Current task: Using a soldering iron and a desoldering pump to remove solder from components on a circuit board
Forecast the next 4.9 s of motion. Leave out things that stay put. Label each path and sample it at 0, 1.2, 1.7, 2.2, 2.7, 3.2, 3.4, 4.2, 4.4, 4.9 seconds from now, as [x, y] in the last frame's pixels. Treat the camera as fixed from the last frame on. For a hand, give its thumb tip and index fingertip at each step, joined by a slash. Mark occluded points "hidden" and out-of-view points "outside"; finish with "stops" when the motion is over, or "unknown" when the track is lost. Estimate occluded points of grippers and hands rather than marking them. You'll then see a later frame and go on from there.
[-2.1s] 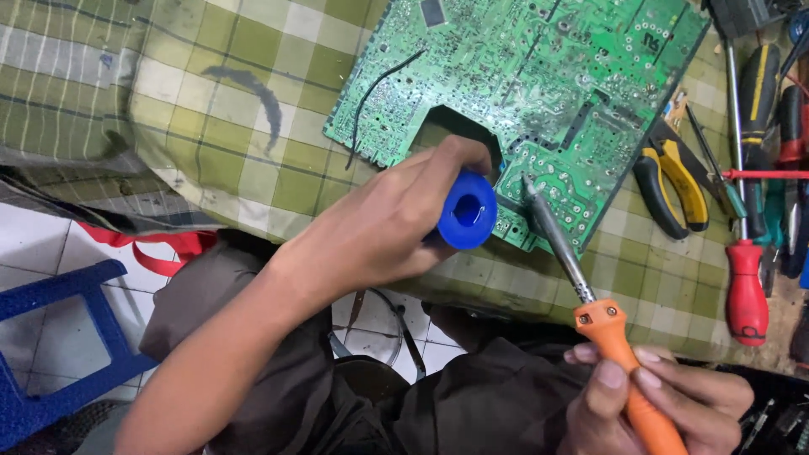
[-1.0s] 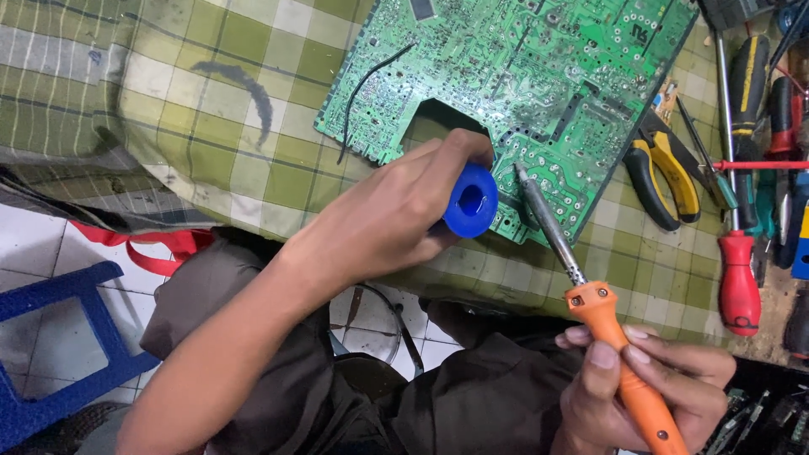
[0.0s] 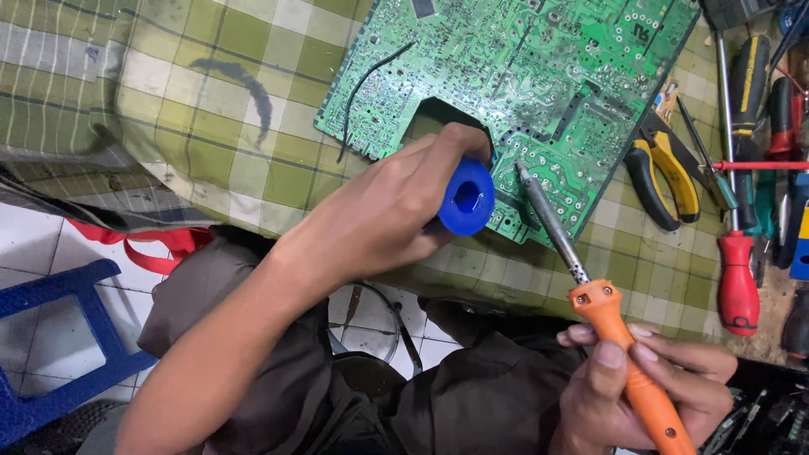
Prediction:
orange soldering iron: [595, 300] [590, 301] [589, 300] [590, 299] [594, 298] [594, 298] [596, 296] [646, 320] [684, 298] [692, 295]
blue solder spool: [464, 198] [470, 196] [473, 197] [482, 199] [479, 200] [479, 197] [482, 192] [368, 113] [357, 106] [379, 118]
left hand: [453, 227]/[479, 157] [459, 217]/[483, 153] [462, 216]/[487, 156] [457, 210]/[496, 156] [468, 216]/[493, 158] [465, 208]/[491, 157] [456, 209]/[491, 158] [387, 144]/[367, 65] [380, 136]/[355, 65] [412, 142]/[385, 70]
right hand: [621, 345]/[643, 360] [610, 345]/[643, 363] [609, 343]/[641, 364] [609, 345]/[640, 363] [611, 349]/[643, 362] [617, 345]/[643, 360] [619, 344]/[641, 362] [672, 384]/[693, 382] [689, 369]/[711, 363] [694, 354]/[714, 351]

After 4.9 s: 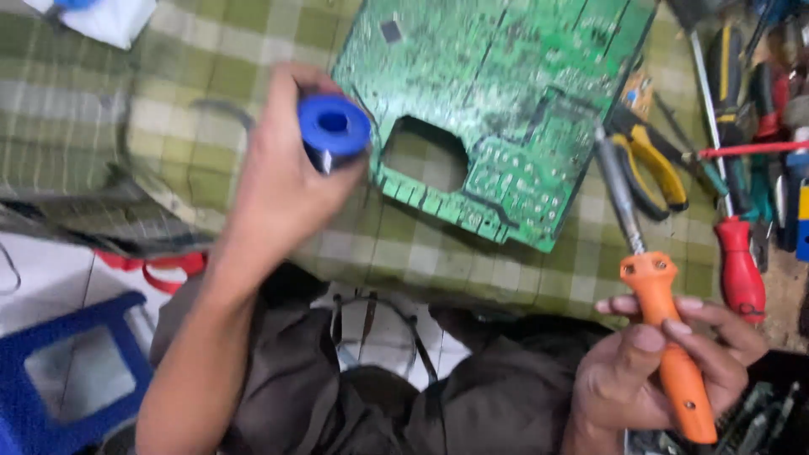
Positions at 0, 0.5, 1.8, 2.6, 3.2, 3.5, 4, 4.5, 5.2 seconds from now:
orange soldering iron: [648, 272] [663, 259] [612, 276] [599, 258] stops
blue solder spool: [334, 130] [433, 225] [471, 146] [474, 171] [477, 171] [480, 173] [482, 173] [407, 90] [240, 67]
green circuit board: [487, 104] [487, 104] [501, 60] [489, 63] stops
left hand: [369, 149]/[333, 87] [422, 196]/[454, 172] [486, 156]/[474, 151] [483, 169]/[480, 149] [484, 166]/[478, 150] [484, 166]/[479, 150] [486, 162]/[483, 147] [421, 85]/[417, 78] [314, 92]/outside
right hand: [651, 329]/[678, 325] [645, 321]/[658, 323] [632, 308]/[658, 323] [611, 291]/[644, 310] [609, 293]/[637, 309] stops

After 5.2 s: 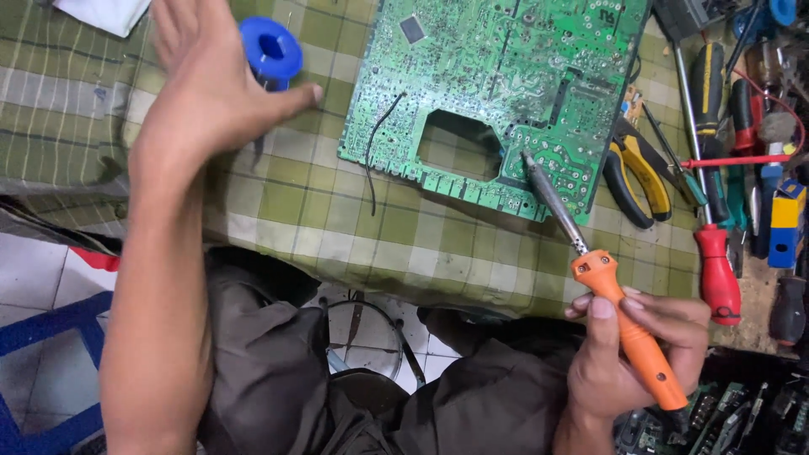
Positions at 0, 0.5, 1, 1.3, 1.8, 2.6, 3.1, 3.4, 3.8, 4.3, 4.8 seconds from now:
short black wire: [370, 147] [370, 147] [371, 181] hidden hidden hidden [461, 193] [511, 162] stops
left hand: [325, 96]/outside [402, 134]/[377, 115] [373, 135]/[369, 128] [372, 126]/[355, 127] [354, 142]/[373, 143] [460, 169]/[462, 161] [485, 176]/[482, 175] [490, 174]/[485, 165] [492, 175]/[487, 163] [493, 172]/[486, 168] [492, 175]/[487, 170]

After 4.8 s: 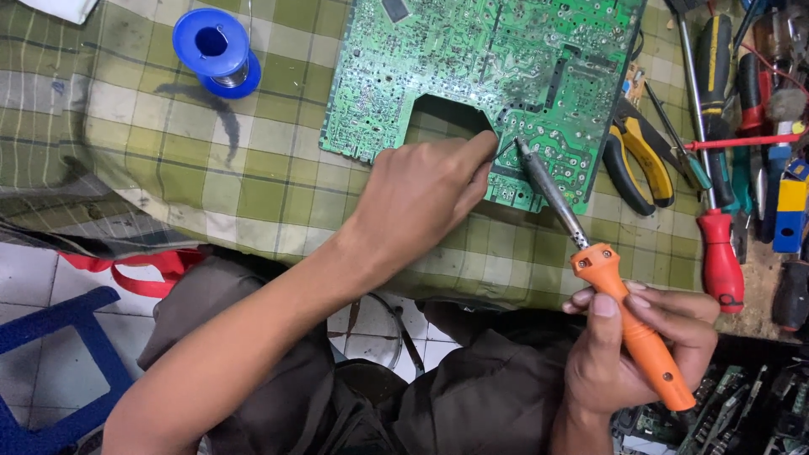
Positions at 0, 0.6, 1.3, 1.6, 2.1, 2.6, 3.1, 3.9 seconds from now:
orange soldering iron: [595, 263] [595, 263] [596, 261] [597, 263] [604, 265] [619, 268] [623, 267] [638, 270]
left hand: [482, 165]/[476, 159] [480, 162]/[470, 169] [476, 160]/[465, 170] [478, 159]/[467, 168] [472, 154]/[460, 173] [469, 155]/[459, 174] [473, 155]/[463, 170] [414, 93]/[421, 86]
right hand: [611, 299]/[638, 312] [611, 300]/[640, 311] [613, 298]/[641, 310] [611, 297]/[641, 312] [621, 299]/[650, 314] [637, 305]/[667, 316] [643, 304]/[669, 315] [660, 307]/[686, 320]

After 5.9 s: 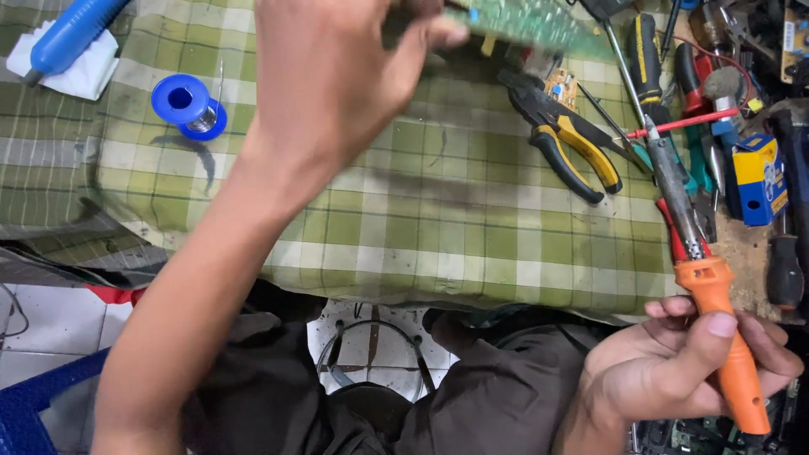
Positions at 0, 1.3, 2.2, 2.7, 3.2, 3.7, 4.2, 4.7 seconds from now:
orange soldering iron: [704, 276] [707, 298] [808, 354] [649, 242] outside [707, 198] [523, 252] [798, 78]
blue desoldering pump: [83, 25] [83, 25] outside [94, 2] [170, 124] [320, 364] [355, 388] [410, 250]
right hand: [721, 316]/[741, 334] [732, 344]/[743, 356] outside [742, 350]/[684, 280] outside outside/[744, 286] [560, 407]/[554, 359] outside/[782, 172]

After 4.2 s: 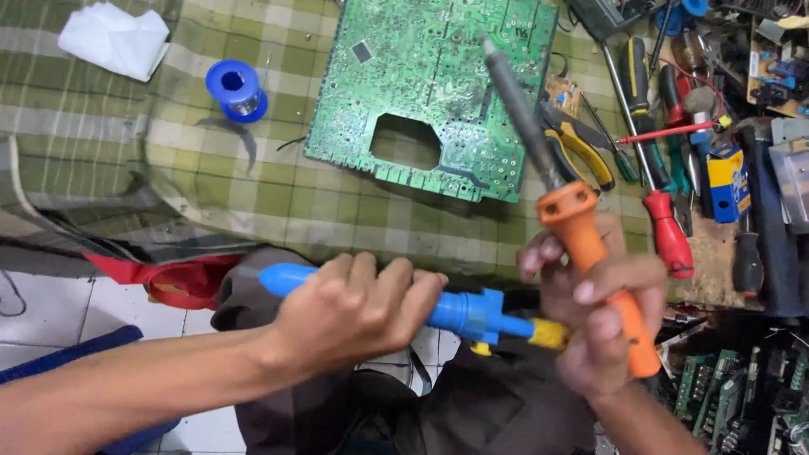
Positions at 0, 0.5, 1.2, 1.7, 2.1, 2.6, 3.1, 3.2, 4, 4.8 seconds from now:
orange soldering iron: [568, 207] [761, 91] [569, 127] [619, 123] [613, 167] [575, 201] [564, 204] [563, 204] [556, 203] [556, 205]
green circuit board: [432, 88] [432, 88] [447, 81] [460, 68] stops
blue desoldering pump: [436, 310] [465, 213] [329, 3] [398, 22] [437, 24] [424, 5] [418, 15] [413, 20] [394, 21] [400, 23]
left hand: [440, 272]/[400, 301] [467, 235]/[428, 203] outside/[359, 23] outside/[416, 22] [397, 6]/[449, 54] outside/[447, 29] outside/[437, 33] outside/[432, 33] outside/[410, 29] [349, 1]/[420, 37]
right hand: [599, 313]/[587, 289] [775, 207]/[749, 161] [480, 196]/[527, 179] [582, 175]/[590, 168] [624, 190]/[640, 178] [601, 212]/[607, 216] [588, 216]/[594, 217] [586, 215]/[594, 216] [580, 215]/[584, 220] [579, 219]/[583, 222]

